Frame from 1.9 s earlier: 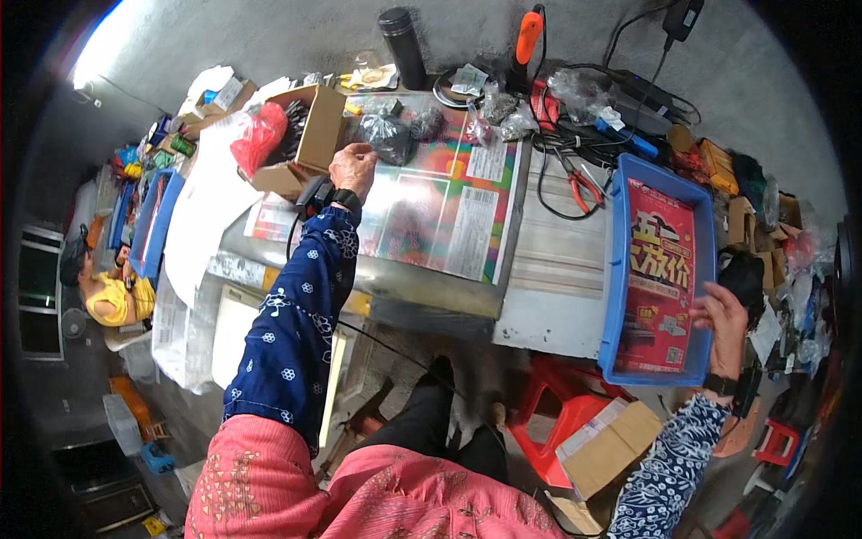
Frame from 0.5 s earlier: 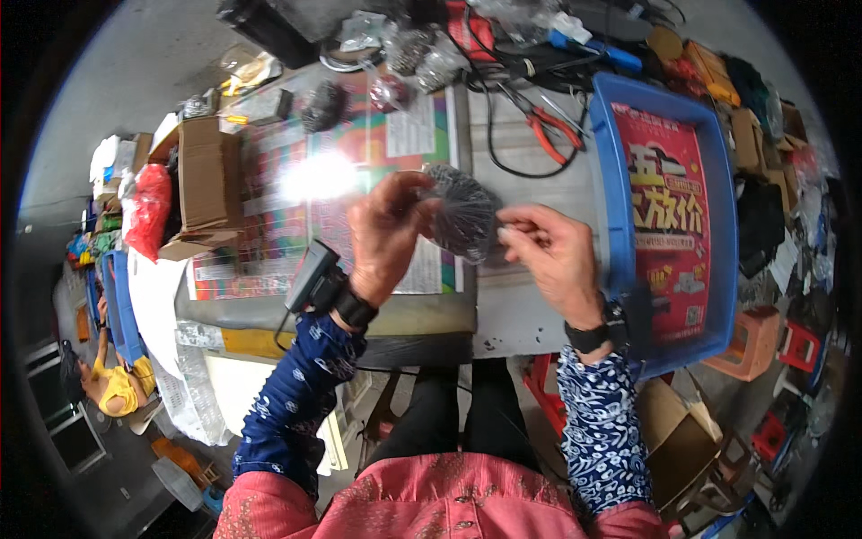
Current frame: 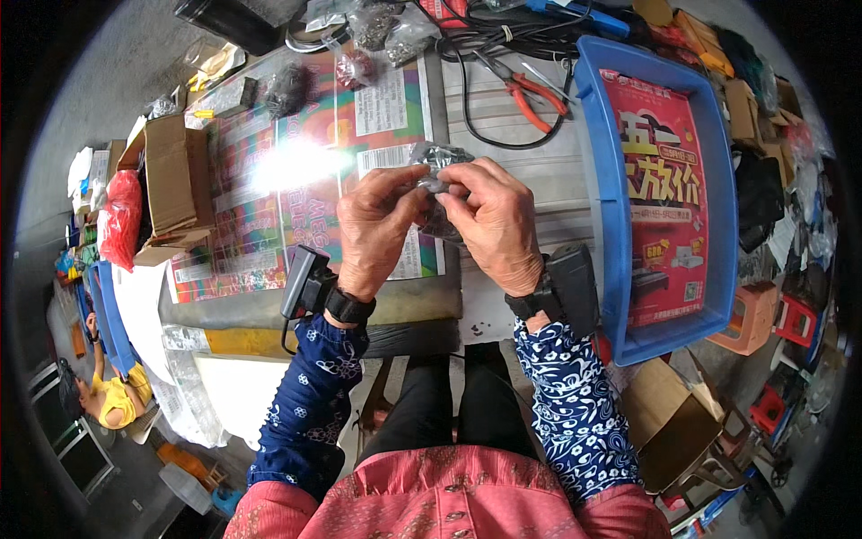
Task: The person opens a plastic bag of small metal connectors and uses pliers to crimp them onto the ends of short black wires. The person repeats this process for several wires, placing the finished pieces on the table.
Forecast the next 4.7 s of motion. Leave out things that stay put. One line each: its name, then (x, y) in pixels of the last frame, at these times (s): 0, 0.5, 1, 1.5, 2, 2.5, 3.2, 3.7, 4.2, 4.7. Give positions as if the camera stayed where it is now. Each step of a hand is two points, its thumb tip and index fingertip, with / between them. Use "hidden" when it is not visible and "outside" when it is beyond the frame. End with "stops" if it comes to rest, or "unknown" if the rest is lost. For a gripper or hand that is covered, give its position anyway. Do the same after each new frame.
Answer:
large clear plastic bag of dark parts: (442, 186) (442, 184) (453, 191) (451, 181) (455, 194) (457, 198) (457, 198) (445, 187) (461, 197) (473, 192)
left hand: (421, 192)/(422, 171) (438, 185)/(425, 163) (434, 183)/(432, 156) (442, 179)/(438, 157) (441, 184)/(442, 160) (444, 181)/(445, 161) (454, 192)/(458, 183) (436, 196)/(434, 187) (432, 203)/(453, 153) (458, 191)/(450, 183)
right hand: (448, 195)/(447, 175) (453, 190)/(453, 180) (456, 183)/(453, 174) (461, 187)/(456, 171) (461, 187)/(456, 178) (468, 180)/(466, 169) (474, 172)/(459, 158) (468, 209)/(476, 200) (470, 206)/(474, 188) (485, 217)/(494, 212)

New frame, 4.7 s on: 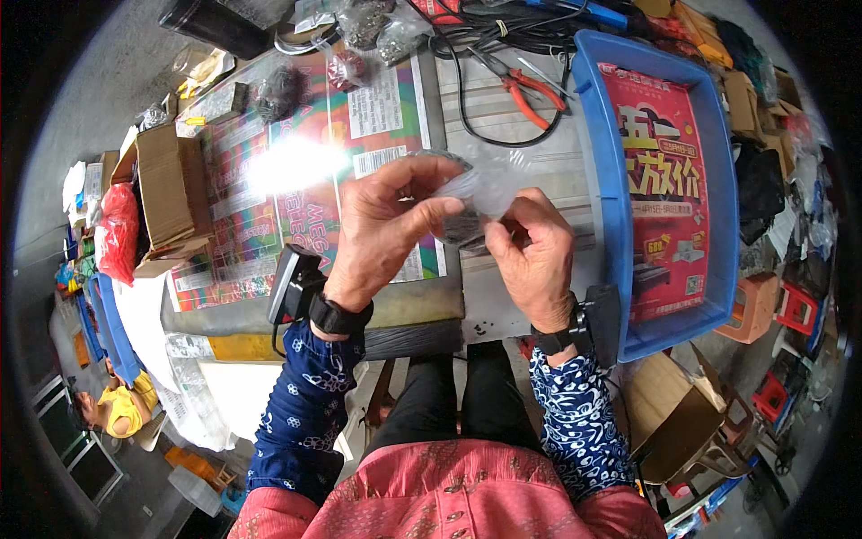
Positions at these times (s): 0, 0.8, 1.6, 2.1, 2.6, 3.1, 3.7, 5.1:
large clear plastic bag of dark parts: (471, 195) (463, 181) (445, 190) (444, 190) (456, 198) (464, 208) stops
left hand: (456, 196)/(448, 188) (466, 179)/(440, 188) (434, 224)/(433, 230) (470, 261)/(458, 272) (321, 43)/(326, 42) outside outside (344, 90)/(352, 79)
right hand: (484, 220)/(493, 215) (489, 214)/(497, 189) (475, 264)/(473, 233) (488, 253)/(489, 252) (491, 219)/(489, 206) (487, 230)/(487, 213) stops

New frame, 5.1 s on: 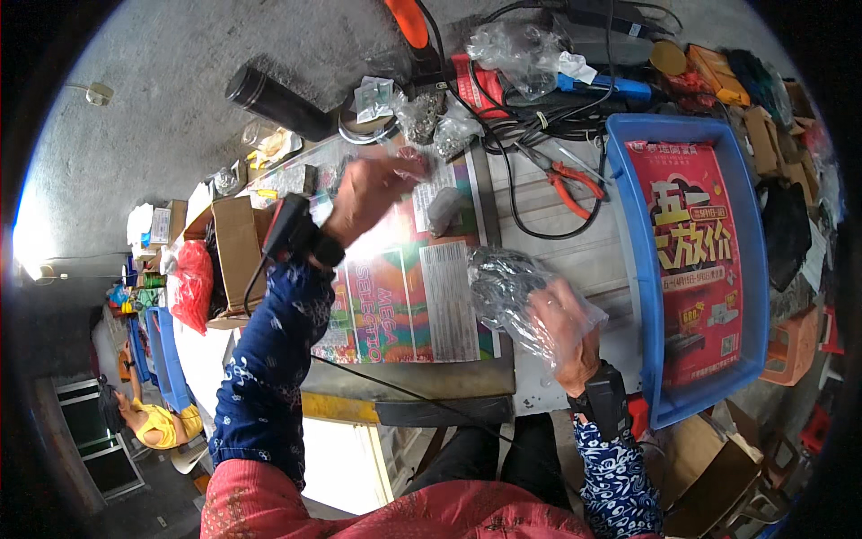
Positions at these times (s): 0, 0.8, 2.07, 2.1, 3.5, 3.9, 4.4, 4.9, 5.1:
small clear bag of metal connectors: hidden hidden (439, 270) (443, 279) (439, 304) stops
short black wire piece: hidden hidden hidden hidden hidden (458, 372) (488, 389) (421, 364) (390, 335)
small dark metal connector: hidden hidden hidden hidden hidden (569, 344) (587, 335) hidden hidden
left hand: (407, 185)/(414, 175) (383, 71)/(388, 58) (420, 294)/(440, 267) (424, 308)/(448, 276) (228, 283)/(231, 269) (453, 383)/(464, 371) (488, 399)/(499, 389) (427, 373)/(431, 362) (403, 330)/(405, 320)
right hand: (536, 315)/(537, 300) (535, 325)/(537, 303) (536, 313)/(545, 299) (532, 313)/(545, 301) (558, 338)/(555, 324) (565, 361)/(566, 333) (582, 346)/(582, 322) (566, 348)/(565, 330) (477, 396)/(464, 385)

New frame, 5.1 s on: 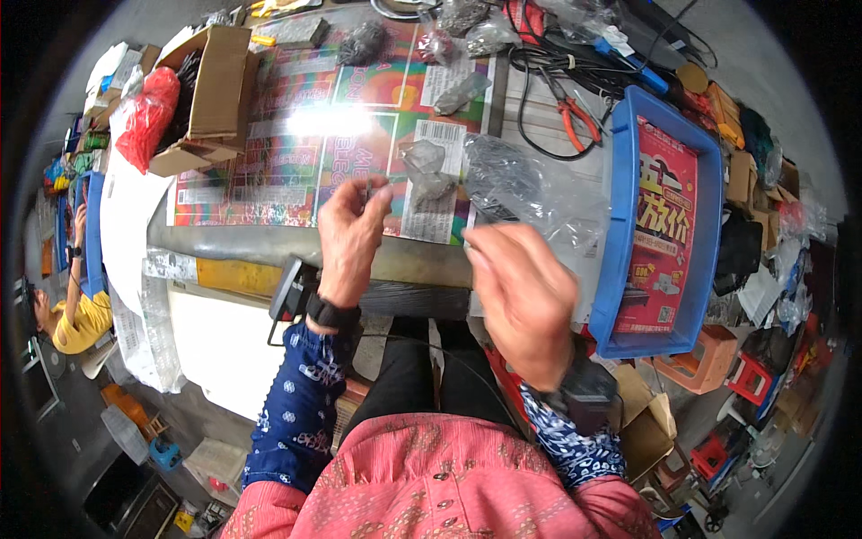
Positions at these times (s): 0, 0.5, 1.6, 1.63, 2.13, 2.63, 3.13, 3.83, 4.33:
small clear bag of metal connectors: (428, 172) (427, 179) (423, 194) (423, 194) (419, 193) (421, 198) (422, 204) (412, 176) (424, 164)
short black wire piece: (369, 193) (386, 176) (391, 203) (391, 203) (392, 213) (391, 218) (387, 215) (394, 190) (357, 211)
left hand: (388, 188)/(389, 182) (410, 178)/(408, 181) (417, 196)/(413, 199) (417, 196)/(413, 200) (412, 205)/(409, 205) (409, 209)/(408, 211) (404, 207)/(405, 209) (404, 186)/(407, 183) (366, 219)/(371, 211)
right hand: (484, 256)/(479, 236) (457, 191)/(441, 175) (433, 200)/(438, 199) (431, 200)/(436, 199) (423, 202)/(429, 199) (430, 202)/(433, 200) (439, 200)/(440, 199) (425, 174)/(425, 165) (437, 224)/(442, 219)

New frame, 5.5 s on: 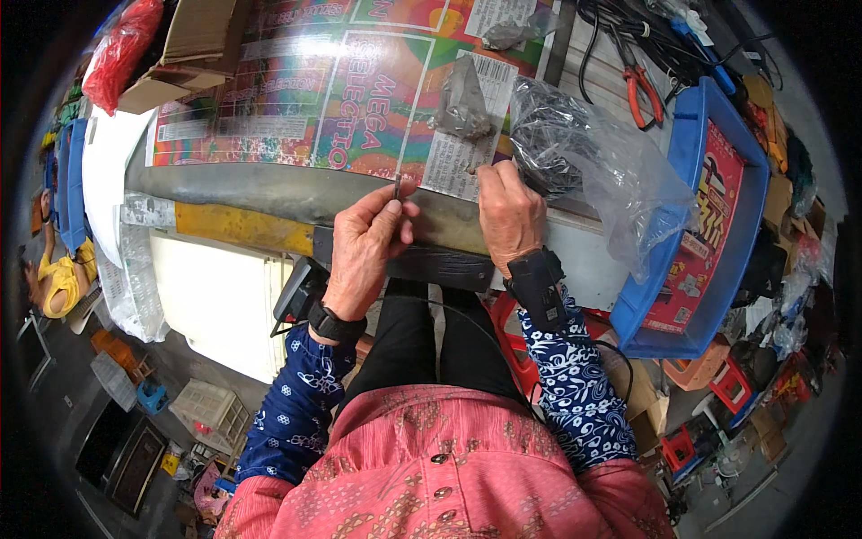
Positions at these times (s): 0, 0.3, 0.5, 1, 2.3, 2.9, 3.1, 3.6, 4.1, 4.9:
short black wire piece: (397, 190) (402, 192) (405, 195) (431, 214) (440, 206) (449, 206) (451, 206) (453, 203) (460, 204) (466, 202)
small dark metal connector: (470, 170) (469, 169) (469, 168) (436, 215) (446, 203) (456, 199) (457, 198) (460, 195) (467, 196) (475, 196)
left hand: (399, 201)/(413, 186) (404, 204)/(411, 189) (405, 205)/(413, 193) (427, 224)/(434, 205) (425, 226)/(431, 202) (441, 222)/(444, 202) (448, 222)/(451, 202) (449, 221)/(453, 199) stops
right hand: (485, 183)/(485, 182) (480, 183)/(483, 186) (483, 179)/(485, 183) (440, 211)/(437, 213) (451, 204)/(445, 213) (462, 202)/(458, 201) (463, 201)/(469, 197) (464, 203)/(466, 198) (471, 204)/(467, 204) (475, 203)/(474, 199)

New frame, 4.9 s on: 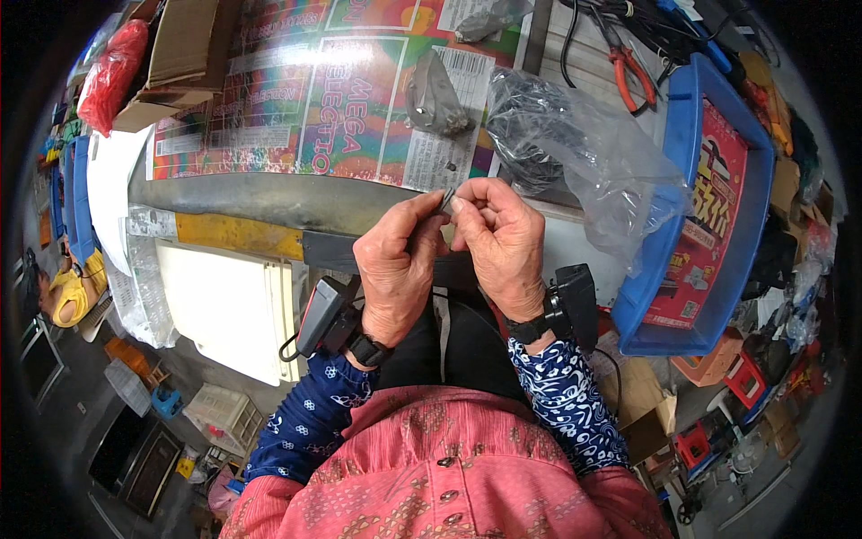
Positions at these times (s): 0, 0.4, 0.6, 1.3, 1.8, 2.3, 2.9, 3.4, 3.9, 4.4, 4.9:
short black wire piece: (446, 199) (447, 198) (452, 198) (457, 205) (459, 211) (456, 212) (470, 224) (485, 244) (478, 251) (479, 245) (470, 245)
small dark metal connector: (453, 193) (454, 192) (457, 194) (464, 195) (466, 205) (463, 203) (477, 221) (521, 287) hidden hidden hidden
left hand: (434, 218)/(437, 194) (438, 219)/(441, 193) (438, 219)/(442, 194) (450, 220)/(454, 196) (454, 229)/(458, 206) (451, 230)/(454, 204) (469, 230)/(470, 223) (488, 249)/(473, 245) (478, 254)/(465, 251) (478, 251)/(467, 256) (467, 252)/(457, 264)
right hand: (454, 200)/(453, 196) (458, 198)/(455, 196) (464, 200)/(457, 199) (473, 196)/(470, 193) (467, 209)/(477, 203) (467, 211)/(476, 199) (481, 223)/(477, 208) (534, 288)/(524, 272) (630, 186)/(629, 177) (558, 145)/(561, 127) (604, 186)/(601, 160)

